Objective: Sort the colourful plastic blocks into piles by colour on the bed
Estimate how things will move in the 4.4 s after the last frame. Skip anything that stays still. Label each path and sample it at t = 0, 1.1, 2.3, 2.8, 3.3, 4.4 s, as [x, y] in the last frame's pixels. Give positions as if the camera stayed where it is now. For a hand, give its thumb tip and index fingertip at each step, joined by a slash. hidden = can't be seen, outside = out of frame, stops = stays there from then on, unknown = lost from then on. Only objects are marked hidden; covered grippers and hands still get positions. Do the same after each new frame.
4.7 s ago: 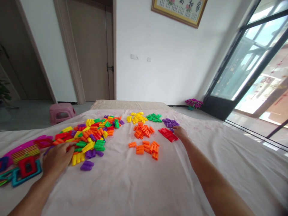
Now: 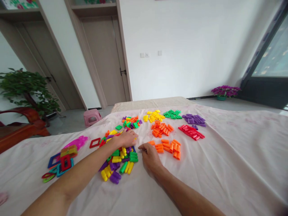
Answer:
green triple-tube block: [134, 157] [139, 153] hidden hidden hidden hidden
yellow double-tube block: [129, 167] [129, 167] [129, 167] [129, 167] [129, 167] [153, 115]

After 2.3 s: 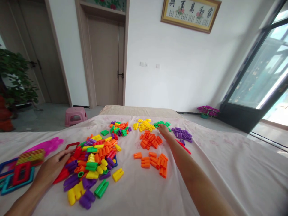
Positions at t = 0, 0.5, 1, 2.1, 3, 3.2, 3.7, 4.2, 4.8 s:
yellow double-tube block: [118, 175] [118, 175] [118, 175] [144, 125] hidden hidden hidden hidden hidden
yellow double-tube block: [118, 148] [118, 148] [118, 148] [118, 148] [128, 142] [139, 129] hidden hidden hidden
left hand: [70, 153]/[73, 151] [69, 154]/[72, 151] [70, 153]/[75, 150] [71, 153]/[75, 149] [71, 153]/[75, 150] [71, 153]/[76, 150] [71, 153]/[75, 150] [71, 153]/[75, 150] [86, 150]/[88, 146]

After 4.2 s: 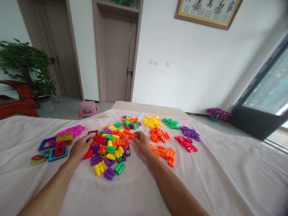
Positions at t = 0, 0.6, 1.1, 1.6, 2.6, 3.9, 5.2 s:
orange double-tube block: [131, 136] [127, 137] [138, 133] [158, 127] hidden hidden hidden
orange double-tube block: hidden hidden hidden hidden hidden [124, 143] [145, 134]
left hand: [92, 138]/[95, 137] [107, 136]/[107, 134] [111, 138]/[111, 137] [86, 133]/[90, 133] [91, 137]/[94, 136] stops
right hand: [134, 140]/[134, 135] [128, 140]/[128, 135] [140, 135]/[138, 130] [161, 127]/[159, 123] [118, 143]/[112, 140] [125, 145]/[124, 142] [148, 133]/[146, 131]

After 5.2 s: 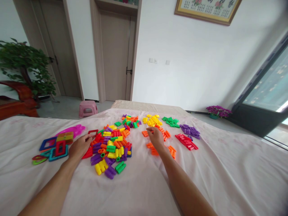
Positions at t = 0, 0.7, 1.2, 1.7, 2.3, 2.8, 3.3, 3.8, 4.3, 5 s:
red tube block: [129, 146] [149, 131] [179, 137] hidden hidden hidden hidden hidden hidden hidden
pile of red blocks: [186, 142] [186, 142] [188, 141] [192, 145] stops
right hand: [149, 131]/[146, 129] [150, 129]/[149, 128] [183, 136]/[182, 133] [183, 140]/[181, 138] [166, 126]/[163, 127] unknown

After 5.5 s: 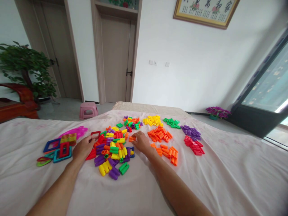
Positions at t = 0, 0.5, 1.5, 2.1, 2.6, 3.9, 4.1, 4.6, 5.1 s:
orange double-tube block: [132, 139] [142, 133] hidden hidden hidden hidden hidden hidden hidden
orange double-tube block: [126, 136] [126, 136] [129, 139] [155, 135] hidden hidden hidden hidden hidden
yellow double-tube block: hidden hidden [124, 152] [124, 152] [124, 152] [124, 152] [124, 153] [152, 128] [148, 122]
right hand: [133, 141]/[132, 137] [142, 136]/[143, 132] [130, 142]/[128, 137] [155, 139]/[152, 135] [165, 145]/[162, 142] [123, 161]/[122, 149] [122, 161]/[122, 152] [151, 132]/[151, 126] [149, 130]/[146, 126]

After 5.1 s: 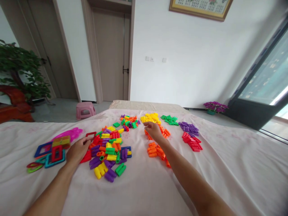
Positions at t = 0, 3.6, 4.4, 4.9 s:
pile of red blocks: [192, 142] [184, 144] stops
yellow tube block: [129, 153] [129, 153] [129, 153] [150, 123]
right hand: [146, 128]/[143, 124] [185, 140]/[187, 138] [132, 153]/[133, 149] [151, 124]/[150, 123]

